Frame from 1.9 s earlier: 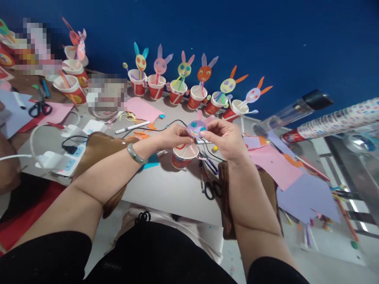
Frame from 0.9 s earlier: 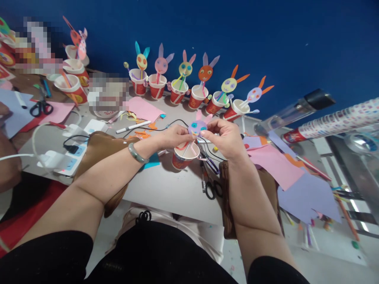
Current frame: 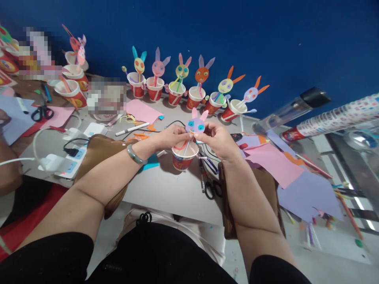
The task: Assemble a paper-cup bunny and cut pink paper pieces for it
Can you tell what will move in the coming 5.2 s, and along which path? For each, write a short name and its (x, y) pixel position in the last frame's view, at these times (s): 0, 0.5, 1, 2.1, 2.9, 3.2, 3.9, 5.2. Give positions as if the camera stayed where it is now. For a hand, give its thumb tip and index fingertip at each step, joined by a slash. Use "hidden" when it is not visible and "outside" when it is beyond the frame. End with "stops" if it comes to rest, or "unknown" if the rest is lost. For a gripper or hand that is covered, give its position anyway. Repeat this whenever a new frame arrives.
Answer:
left hand: (197, 137)/(191, 143) (194, 137)/(188, 143) (192, 141)/(191, 143) (191, 138)/(186, 142) (192, 137)/(183, 140) (191, 139)/(186, 142) (191, 137)/(189, 141) (190, 139)/(185, 143)
right hand: (191, 134)/(196, 130) (188, 133)/(190, 131) (188, 131)/(189, 131) (187, 131)/(189, 128) (187, 134)/(190, 127) (187, 132)/(189, 130) stops

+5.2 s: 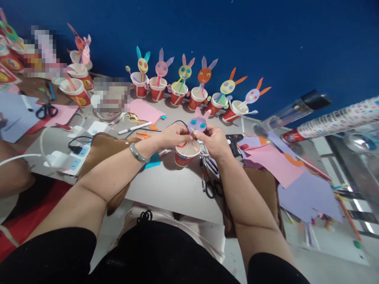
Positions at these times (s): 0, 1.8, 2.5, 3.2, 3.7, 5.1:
red paper-cup bunny with lilac face and pink ears: (189, 144) (184, 124) (193, 120) stops
left hand: (192, 139)/(188, 142) (186, 119)/(188, 118) (172, 98)/(171, 99) (173, 101)/(173, 102) stops
right hand: (190, 132)/(193, 131) (186, 140)/(186, 140) (192, 134)/(192, 134) (190, 138)/(191, 134) (191, 138)/(191, 129) (192, 133)/(195, 125)

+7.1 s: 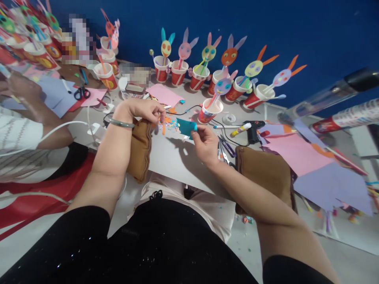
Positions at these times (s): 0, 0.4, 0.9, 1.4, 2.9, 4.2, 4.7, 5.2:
small turquoise paper piece: (187, 128) (158, 150) (164, 153) stops
large pink paper sheet: (298, 154) (298, 154) (298, 154) (298, 154) (299, 153) (203, 173) (193, 177) (193, 181)
left hand: (158, 127)/(161, 124) (152, 124)/(151, 119) (152, 121)/(149, 118) (156, 120)/(152, 118) (191, 149)/(191, 149) (200, 148)/(203, 140) (196, 154)/(193, 152) (182, 176)/(180, 168)
right hand: (191, 132)/(188, 129) (159, 161)/(155, 148) (151, 146)/(155, 130) (154, 160)/(153, 139) (297, 175)/(294, 164) (186, 190)/(180, 187) (203, 185)/(205, 178) (211, 187)/(211, 185)

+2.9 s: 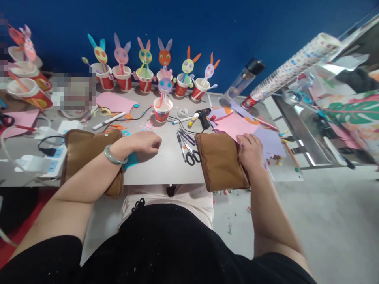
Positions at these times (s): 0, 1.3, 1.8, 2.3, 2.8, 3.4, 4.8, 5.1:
large pink paper sheet: (237, 128) (170, 168) (161, 176) (160, 180) stops
left hand: (156, 150)/(156, 150) (163, 146)/(165, 137) (160, 154)/(156, 152) (147, 180)/(145, 172) (152, 174)/(145, 173) (157, 170)/(150, 170) (153, 165)/(151, 166) (152, 161)/(150, 163)
right hand: (240, 145)/(236, 137) (159, 190)/(151, 190) (172, 179)/(170, 173) (179, 179)/(180, 177) (184, 171)/(182, 167) (188, 147)/(188, 147) (190, 138)/(193, 141) (192, 139)/(195, 141)

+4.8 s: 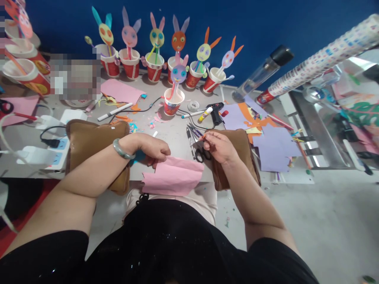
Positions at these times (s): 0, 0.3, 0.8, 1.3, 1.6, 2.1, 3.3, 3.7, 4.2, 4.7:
large pink paper sheet: (174, 177) (172, 177) (178, 165) (176, 161) (173, 163) stops
small orange paper scrap: (204, 137) (208, 136) (205, 140) hidden hidden hidden (182, 147) (182, 145) (181, 144) (181, 132)
left hand: (161, 161)/(159, 162) (160, 158)/(159, 160) (160, 145)/(160, 147) (164, 135)/(166, 128) (188, 149)/(182, 146) (182, 149)/(178, 153) (180, 144)/(179, 149) (179, 147)/(180, 149) (178, 146)/(179, 147) (178, 146)/(173, 148)
right hand: (203, 135)/(205, 137) (206, 136)/(207, 138) (203, 140)/(208, 139) (195, 142)/(196, 141) (182, 147)/(188, 150) (179, 151)/(185, 154) (182, 145)/(187, 149) (180, 144)/(186, 148) (180, 142)/(186, 147) (179, 129)/(184, 134)

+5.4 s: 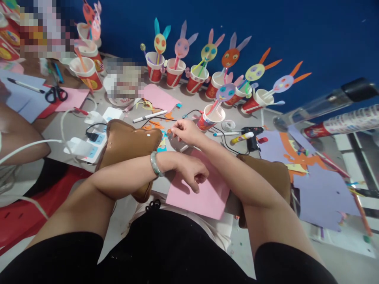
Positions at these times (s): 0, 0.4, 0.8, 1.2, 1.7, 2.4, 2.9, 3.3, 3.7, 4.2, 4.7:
orange paper snippet: hidden hidden hidden (157, 120) (167, 116) hidden hidden hidden hidden hidden hidden
left hand: (197, 191)/(197, 183) (196, 190)/(197, 183) (197, 192)/(200, 185) (196, 192)/(200, 184) (196, 191)/(200, 184) (196, 190)/(200, 184) (196, 191)/(201, 184) (196, 191)/(203, 183) (196, 190)/(203, 183) (193, 186)/(200, 178) (192, 176)/(193, 170)
right hand: (171, 130)/(173, 132) (178, 124)/(174, 126) (174, 132)/(171, 131) (160, 120)/(158, 122) (168, 118)/(168, 118) (186, 135)/(185, 134) (189, 135)/(188, 137) (195, 138)/(193, 139) (216, 152)/(214, 155) (232, 183)/(228, 182) (224, 176)/(224, 172)

